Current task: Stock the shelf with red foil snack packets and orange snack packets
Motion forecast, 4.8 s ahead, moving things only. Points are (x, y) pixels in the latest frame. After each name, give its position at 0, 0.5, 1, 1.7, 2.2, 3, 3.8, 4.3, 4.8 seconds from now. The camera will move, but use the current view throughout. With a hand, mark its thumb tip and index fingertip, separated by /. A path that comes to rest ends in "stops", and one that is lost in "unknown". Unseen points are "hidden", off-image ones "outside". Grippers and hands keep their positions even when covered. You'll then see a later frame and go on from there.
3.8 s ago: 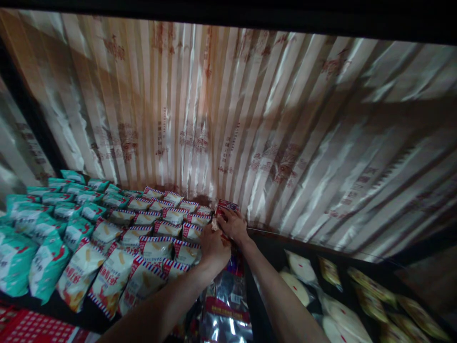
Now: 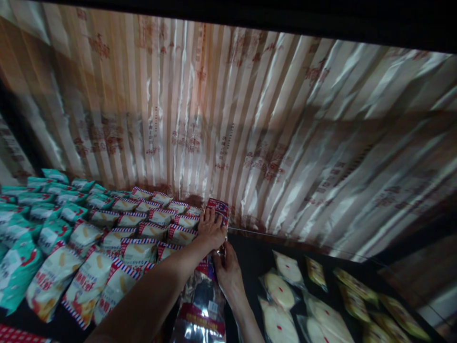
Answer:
left hand: (225, 226)/(221, 216) (227, 224)/(222, 215) outside outside outside outside unknown
right hand: (218, 253)/(221, 240) (219, 251)/(223, 240) outside outside outside outside unknown

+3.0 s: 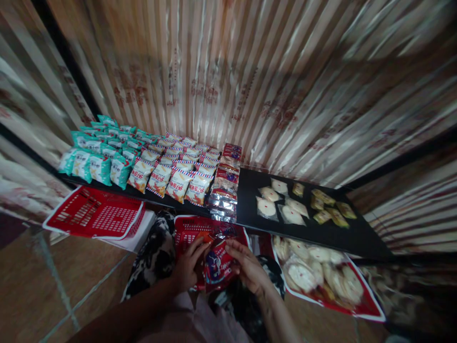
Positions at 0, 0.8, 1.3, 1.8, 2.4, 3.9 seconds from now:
red foil snack packet: (218, 264) (237, 252) (252, 258) (251, 240) (245, 202) (234, 151)
left hand: (204, 266)/(208, 244) (217, 267)/(225, 263) (227, 269)/(233, 263) unknown
right hand: (225, 248)/(224, 247) (249, 249)/(241, 246) unknown

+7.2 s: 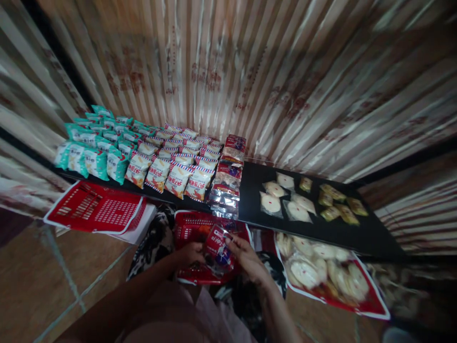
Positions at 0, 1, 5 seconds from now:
red foil snack packet: (219, 248) (246, 212) (233, 155)
left hand: (208, 263)/(212, 260) (232, 230)/(230, 216) unknown
right hand: (226, 240)/(221, 244) (254, 224)/(249, 216) (212, 273)/(208, 273)

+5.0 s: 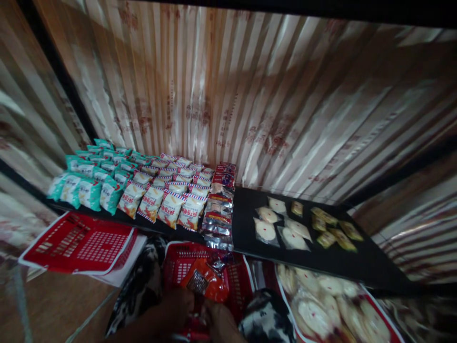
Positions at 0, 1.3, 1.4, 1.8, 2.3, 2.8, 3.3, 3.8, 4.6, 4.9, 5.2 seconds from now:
red foil snack packet: (198, 325) (226, 279) (232, 271) (235, 232) (230, 197) (224, 196) (225, 194) (226, 192) (226, 192) (225, 192) (224, 197)
right hand: (206, 322)/(202, 322) (238, 272)/(234, 261) (243, 265)/(240, 254) (245, 220)/(251, 210) (235, 185)/(243, 177) (231, 187)/(231, 181) (230, 188)/(232, 182) (215, 184)/(216, 181) (216, 184)/(218, 180) (219, 182)/(219, 179) (234, 193)/(233, 186)

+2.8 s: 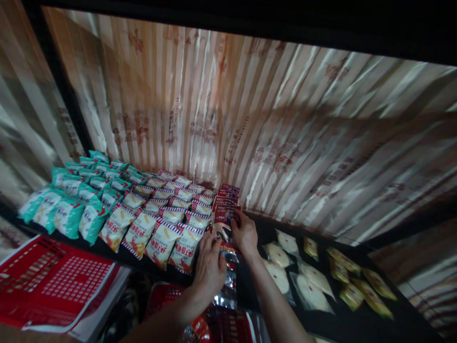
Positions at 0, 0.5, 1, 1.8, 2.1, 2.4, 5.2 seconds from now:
left hand: (218, 255)/(220, 239) (223, 255)/(221, 237) (222, 256)/(221, 238) (222, 256)/(221, 238) (220, 254)/(220, 237) (220, 267)/(226, 251) outside/(187, 335)
right hand: (235, 220)/(235, 211) (233, 220)/(236, 212) (216, 214)/(217, 209) (217, 214)/(219, 208) (221, 213)/(220, 207) (240, 232)/(238, 222) outside

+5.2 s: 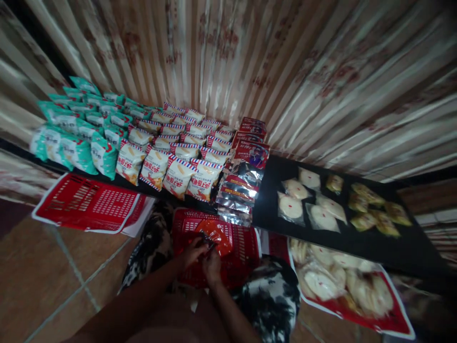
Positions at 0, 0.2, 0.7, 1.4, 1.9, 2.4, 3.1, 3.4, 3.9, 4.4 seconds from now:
red foil snack packet: (208, 244) (210, 246) (216, 252) (228, 262) (220, 261) (225, 272) (241, 303) (240, 311) (238, 289) (250, 275)
left hand: (209, 244)/(207, 238) (211, 255)/(209, 241) (203, 251)/(211, 247) (218, 270)/(216, 252) (228, 289)/(228, 258) (225, 285)/(229, 271) (239, 338)/(232, 289) (238, 334)/(231, 290) (235, 303)/(229, 275) (242, 288)/(238, 267)
right hand: (203, 250)/(202, 245) (205, 255)/(206, 242) (210, 260)/(218, 244) (233, 273)/(227, 258) (236, 284)/(230, 255) (237, 281)/(236, 259) (253, 327)/(246, 291) (257, 331)/(246, 295) (252, 311)/(242, 283) (258, 299)/(254, 269)

